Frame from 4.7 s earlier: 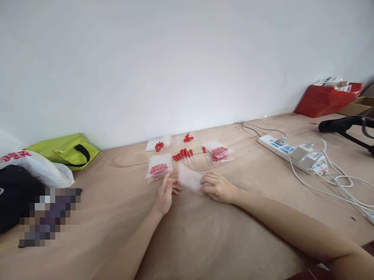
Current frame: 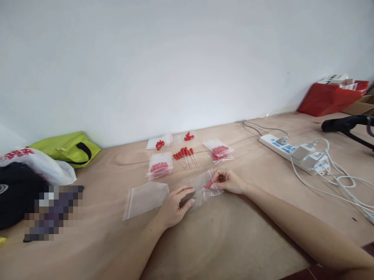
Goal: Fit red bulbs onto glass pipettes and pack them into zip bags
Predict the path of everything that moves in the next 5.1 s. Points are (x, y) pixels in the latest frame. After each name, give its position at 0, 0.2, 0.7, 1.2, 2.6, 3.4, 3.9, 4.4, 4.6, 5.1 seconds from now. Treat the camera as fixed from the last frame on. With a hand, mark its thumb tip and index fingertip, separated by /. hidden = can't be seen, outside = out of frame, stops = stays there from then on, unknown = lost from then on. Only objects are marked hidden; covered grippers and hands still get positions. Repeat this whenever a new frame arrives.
glass pipette with red bulb: (194, 156) (194, 156) (194, 156) (203, 152) (199, 190) (198, 190) (199, 190) (198, 189) (197, 186) (198, 186)
glass pipette with red bulb: hidden hidden hidden (190, 158) (190, 158) (191, 158) (225, 167) (221, 171) (223, 170) (211, 180)
left hand: (193, 201)/(196, 192) (192, 200)/(195, 196) (194, 203)/(196, 193) (193, 204)/(196, 193) (194, 202)/(195, 184) (194, 204)/(196, 191) stops
right hand: (211, 188)/(215, 184) (212, 191)/(214, 193) (199, 158)/(197, 155) (202, 153)/(203, 142) (210, 184)/(209, 188) (196, 154)/(194, 152) (223, 164)/(229, 149) (221, 168)/(225, 162) (222, 167)/(227, 163) (211, 180)/(212, 175)

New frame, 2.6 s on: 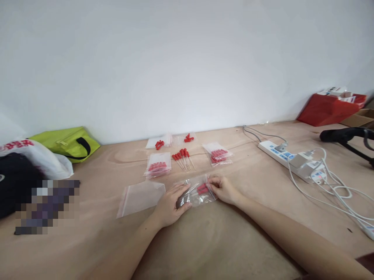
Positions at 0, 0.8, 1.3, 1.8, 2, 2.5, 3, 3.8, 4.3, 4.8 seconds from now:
glass pipette with red bulb: (189, 159) (190, 159) (223, 170) (219, 174) (221, 173) (209, 182) (197, 192) stops
glass pipette with red bulb: hidden hidden (189, 159) (189, 159) (189, 159) (189, 159) (189, 159) (191, 157) (224, 167) (210, 176)
right hand: (208, 186)/(206, 190) (195, 156)/(194, 154) (221, 167)/(228, 153) (220, 170)/(224, 166) (220, 170)/(226, 166) (209, 183)/(210, 178) (208, 180)/(206, 178) (192, 157)/(192, 150) (222, 165)/(229, 157) (210, 176)/(213, 173)

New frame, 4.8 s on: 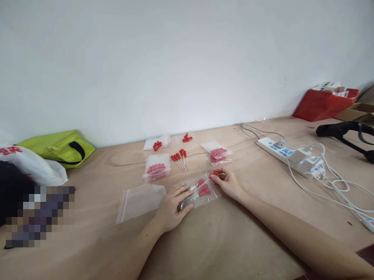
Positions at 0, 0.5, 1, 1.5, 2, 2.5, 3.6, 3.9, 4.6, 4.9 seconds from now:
glass pipette with red bulb: (210, 177) (197, 189) (196, 189) (197, 191) (197, 191) (196, 191) (197, 190) (197, 190) (196, 191) (197, 193)
glass pipette with red bulb: (185, 159) (185, 159) (185, 159) (185, 159) (185, 159) (186, 159) (219, 169) (210, 181) (197, 183) (195, 186)
right hand: (211, 176)/(214, 173) (207, 180)/(208, 175) (208, 181)/(208, 174) (209, 187)/(207, 175) (209, 171)/(207, 166) (183, 161)/(184, 156) (218, 167)/(225, 163) (214, 176)/(214, 175) (206, 180)/(209, 178) (207, 182)/(210, 180)

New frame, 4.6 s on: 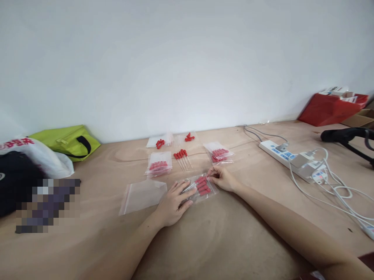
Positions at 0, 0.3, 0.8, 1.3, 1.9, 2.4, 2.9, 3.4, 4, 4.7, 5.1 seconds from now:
clear zip bag: (196, 189) (198, 190) (198, 189) (210, 171) (199, 159) stops
clear zip bag: (144, 196) (144, 196) (144, 196) (144, 196) (145, 195) (180, 190) (191, 192) (190, 193) (186, 190) stops
left hand: (190, 201)/(197, 190) (190, 201)/(198, 191) (189, 201)/(197, 190) (184, 192)/(184, 182) (184, 195)/(181, 186) (199, 220)/(213, 212) (192, 206)/(192, 189) (191, 205)/(194, 190) (193, 200)/(189, 183) (190, 202)/(187, 183) (188, 202)/(186, 182)
right hand: (207, 179)/(209, 177) (207, 181)/(210, 179) (205, 174)/(206, 173) (219, 156)/(222, 161) (209, 158)/(205, 157) (186, 187)/(188, 177) (196, 189)/(203, 170) (201, 187)/(200, 172) (199, 187)/(200, 176) (204, 192)/(195, 192) (201, 198)/(195, 192)

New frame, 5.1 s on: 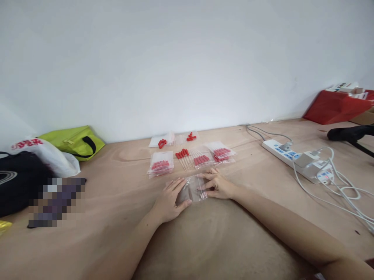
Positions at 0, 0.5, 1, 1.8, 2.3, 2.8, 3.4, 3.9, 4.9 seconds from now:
glass pipette with red bulb: (189, 156) (189, 156) (198, 162) (214, 171) (202, 181) (192, 190) stops
glass pipette with red bulb: hidden hidden hidden (185, 158) (185, 158) (185, 158) (185, 158) (185, 157) (208, 171)
left hand: (189, 201)/(188, 181) (187, 197)/(188, 184) (186, 198)/(186, 182) (186, 199)/(187, 180) (187, 199)/(189, 182) (189, 198)/(190, 181) (180, 199)/(183, 193) (178, 203)/(185, 193) (177, 201)/(182, 183)
right hand: (202, 197)/(197, 191) (200, 170)/(198, 171) (189, 156)/(188, 152) (212, 168)/(219, 159) (207, 181)/(207, 178) (202, 187)/(200, 169) (199, 164)/(197, 163) (177, 152)/(178, 149) (209, 167)/(215, 165)

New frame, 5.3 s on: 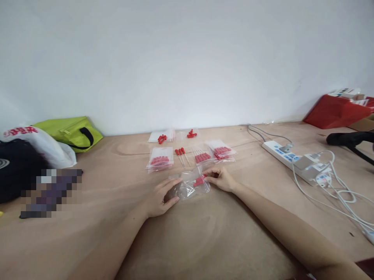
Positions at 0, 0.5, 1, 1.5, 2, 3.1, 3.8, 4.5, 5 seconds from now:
glass pipette with red bulb: (185, 156) (185, 156) (184, 156) (218, 162) (215, 163) (191, 181) stops
glass pipette with red bulb: (182, 156) (182, 156) (182, 156) (182, 156) (182, 156) (182, 156) (187, 156) (219, 162) (209, 168)
left hand: (176, 197)/(182, 180) (177, 198)/(186, 188) (177, 200)/(185, 190) (178, 200)/(187, 191) (178, 200)/(187, 191) (178, 198)/(186, 188) stops
right hand: (204, 179)/(204, 176) (207, 168)/(202, 169) (186, 154)/(185, 152) (218, 159)/(224, 149) (215, 160)/(220, 155) (205, 166)/(202, 166) (186, 156)/(185, 152) (218, 158)/(224, 154) (212, 164)/(214, 162)

